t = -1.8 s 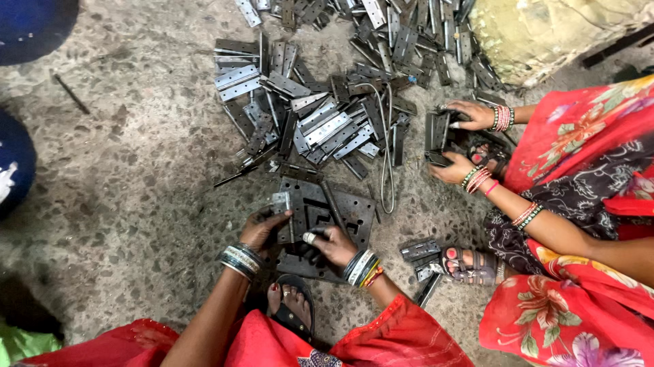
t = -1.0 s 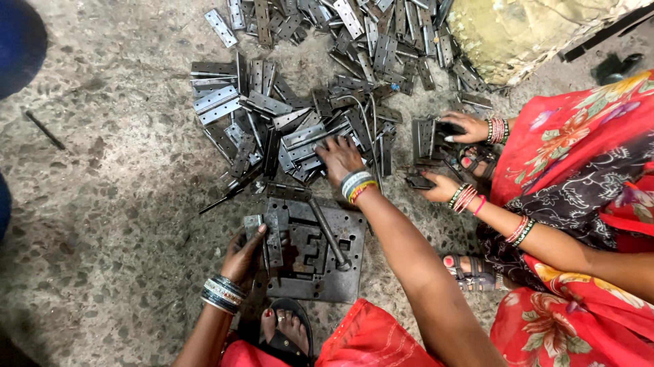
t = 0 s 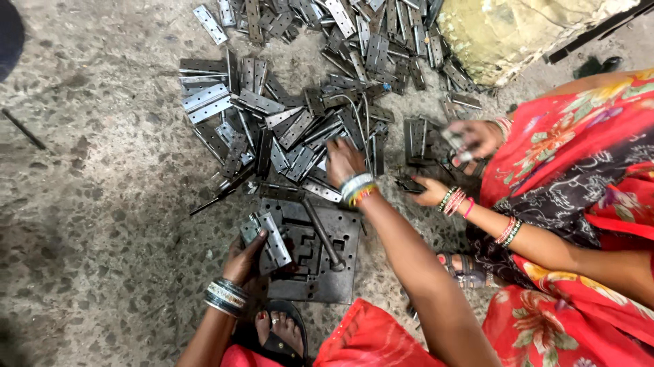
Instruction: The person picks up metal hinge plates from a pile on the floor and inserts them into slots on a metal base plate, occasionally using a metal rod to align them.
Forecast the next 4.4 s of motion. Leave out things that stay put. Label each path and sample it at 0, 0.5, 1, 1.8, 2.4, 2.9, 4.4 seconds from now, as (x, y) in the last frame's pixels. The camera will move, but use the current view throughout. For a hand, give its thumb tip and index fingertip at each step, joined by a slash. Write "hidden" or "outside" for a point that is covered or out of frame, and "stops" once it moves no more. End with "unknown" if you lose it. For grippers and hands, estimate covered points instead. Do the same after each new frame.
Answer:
stack of metal hinges: (267, 242) (260, 239) (260, 245) (278, 248) (262, 244) stops
left hand: (262, 233)/(264, 229) (257, 233)/(267, 223) (262, 233)/(262, 227) (278, 237)/(287, 234) (265, 233)/(266, 237) (270, 228)/(269, 222) (269, 228)/(271, 232)
right hand: (332, 160)/(329, 142) (348, 172)/(339, 153) (347, 163)/(351, 151) (354, 229)/(353, 213) (334, 182)/(341, 171) (345, 155)/(343, 146) (327, 241)/(346, 220)

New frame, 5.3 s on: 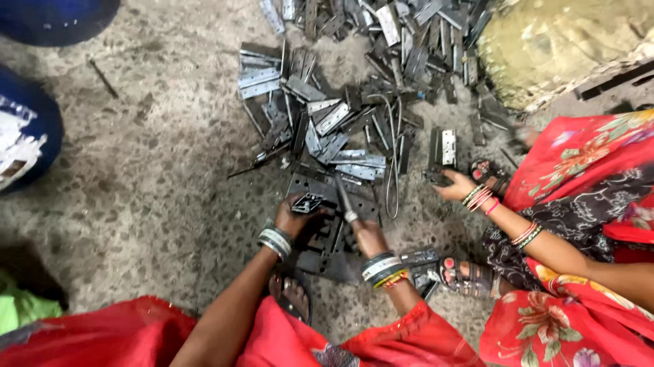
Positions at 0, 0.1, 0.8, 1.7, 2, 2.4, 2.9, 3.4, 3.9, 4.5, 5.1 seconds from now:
thick metal rod with bolt head: (344, 201) (352, 182) (319, 216) (329, 217) (323, 215) (328, 216) (327, 212) (330, 220) stops
stack of metal hinges: (307, 204) (309, 199) (311, 212) (298, 199) (287, 199) outside hidden hidden hidden hidden hidden
stack of metal hinges: hidden hidden hidden hidden hidden hidden hidden (278, 246) (270, 234) (268, 239) (272, 232)
left hand: (322, 210)/(313, 201) (322, 210)/(313, 204) (318, 217)/(314, 209) (310, 212)/(304, 216) (296, 207)/(286, 190) outside (225, 129)/(195, 133) (273, 230)/(280, 232) (268, 224)/(272, 226) (269, 223)/(273, 222) (263, 227)/(260, 228)
right hand: (353, 220)/(357, 239) (371, 213)/(372, 227) (437, 167)/(420, 176) (429, 159)/(408, 172) (323, 235)/(337, 225) (328, 236)/(345, 217) (327, 229)/(344, 212) (357, 168)/(358, 143) (360, 163)/(360, 144) (330, 164)/(320, 152) (298, 146)/(311, 141)

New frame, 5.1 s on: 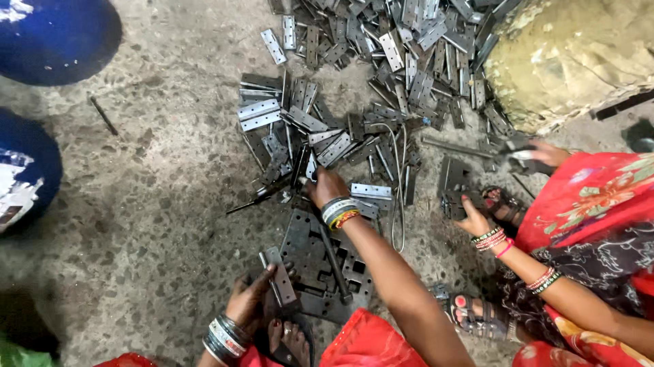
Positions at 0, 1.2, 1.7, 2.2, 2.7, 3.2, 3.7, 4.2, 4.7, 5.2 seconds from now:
stack of metal hinges: (277, 276) (264, 269) (273, 268) (283, 273) (274, 272) (280, 277) (276, 266) (276, 272) (282, 276) (281, 277)
left hand: (268, 272)/(265, 271) (265, 264)/(252, 263) (273, 264)/(258, 264) (283, 264)/(274, 259) (279, 261)/(285, 260) (283, 265)/(290, 263) (278, 260)/(285, 258) (281, 269)/(289, 273) (274, 261)/(294, 263) (274, 268)/(290, 265)
right hand: (306, 185)/(319, 179) (327, 229)/(327, 223) (381, 204)/(382, 186) (341, 233)/(347, 221) (385, 200)/(388, 184) (370, 253)/(368, 236) (343, 232)/(345, 222) (368, 192)/(375, 181) (369, 249)/(367, 228) (348, 259)/(347, 245)

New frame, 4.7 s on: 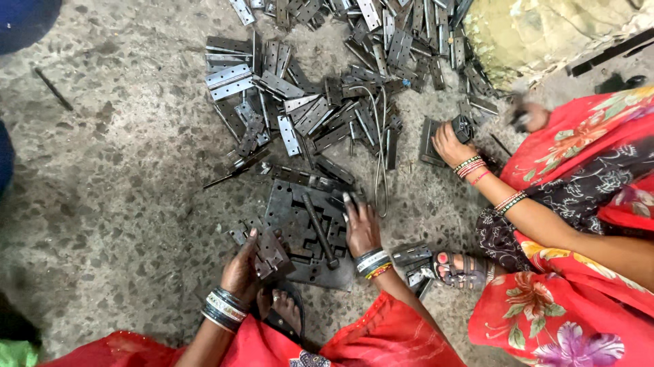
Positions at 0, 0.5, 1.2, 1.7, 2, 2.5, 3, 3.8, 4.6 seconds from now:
stack of metal hinges: (263, 250) (262, 251) (246, 257) (239, 260) (239, 258) (261, 261) (264, 256) (272, 251) (290, 230)
left hand: (253, 235)/(275, 236) (254, 242)/(271, 238) (248, 252)/(258, 252) (243, 249)/(257, 251) (241, 249)/(254, 250) (266, 246)/(277, 248) (268, 243)/(277, 248) (265, 239)/(280, 245) (306, 236)/(294, 222)
right hand: (351, 218)/(348, 197) (329, 229)/(328, 215) (295, 181)/(291, 162) (291, 179)/(282, 156) (301, 156)/(305, 138) (357, 233)/(357, 214) (368, 227)/(377, 207) (354, 219)/(363, 205) (331, 249)/(340, 246)

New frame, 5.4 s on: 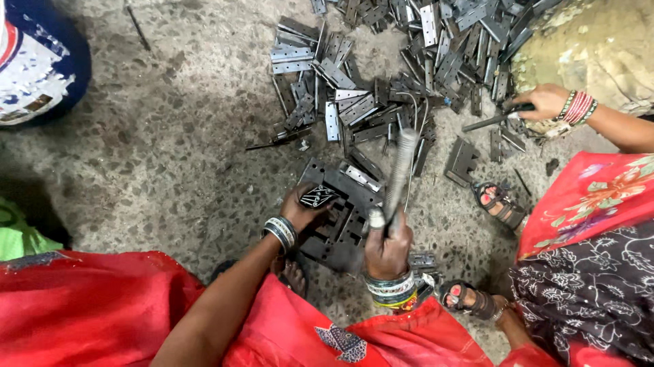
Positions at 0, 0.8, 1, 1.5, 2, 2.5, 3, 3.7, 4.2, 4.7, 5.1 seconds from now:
thick metal rod with bolt head: (399, 178) (332, 192) (384, 188) (364, 188) (346, 207) (340, 206) (340, 206) (347, 207) stops
long bent wire hook: (419, 133) (419, 133) (419, 133) (419, 133) (419, 133) (419, 133) (419, 133) (420, 155) (426, 120) (370, 41) (327, 50)
stack of metal hinges: (319, 197) (316, 192) (322, 195) (321, 196) (292, 194) outside hidden hidden hidden hidden hidden
small heap of metal hinges: (341, 96) (341, 96) (341, 96) (341, 96) (341, 96) (341, 96) (341, 96) (341, 96) (341, 96) (341, 96) (315, 86)
left hand: (327, 208)/(320, 194) (329, 199)/(325, 185) (331, 203)/(325, 189) (330, 202)/(326, 190) (303, 187)/(294, 188) outside (230, 119)/(215, 142) (267, 213)/(271, 213) (276, 213)/(280, 217) stops
right hand: (372, 219)/(379, 211) (335, 221)/(348, 215) (358, 222)/(370, 209) (347, 215)/(358, 203) (345, 238)/(359, 228) (337, 230)/(354, 221) (338, 231)/(357, 217) (405, 204)/(417, 198) (409, 160)/(414, 167) (377, 89)/(400, 72) (333, 106)/(342, 85)

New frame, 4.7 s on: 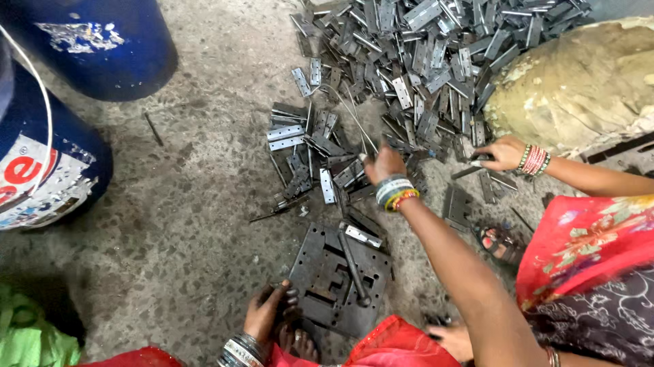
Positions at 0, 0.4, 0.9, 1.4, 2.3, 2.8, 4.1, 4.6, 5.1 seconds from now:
long bent wire hook: (353, 120) (317, 130) (349, 178) (318, 187) (361, 168) (354, 213) (330, 185) (345, 237) (393, 221)
small heap of metal hinges: (323, 158) (310, 155) (321, 170) (320, 176) (324, 185) (325, 194) (322, 201) (317, 205) (317, 205)
left hand: (283, 284)/(288, 288) (282, 281)/(287, 286) (287, 281)/(291, 286) (283, 280)/(287, 283) (284, 284)/(288, 289) (289, 283)/(294, 289) (295, 286)/(297, 292) (294, 286)/(289, 288) (272, 240)/(261, 219)
right hand: (365, 158)/(383, 141) (328, 174)/(334, 156) (366, 229)/(376, 207) (338, 230)/(341, 209) (354, 189)/(362, 180) (360, 256)/(367, 237) (463, 238)/(445, 240) (467, 223)/(448, 225) (461, 227)/(444, 232)

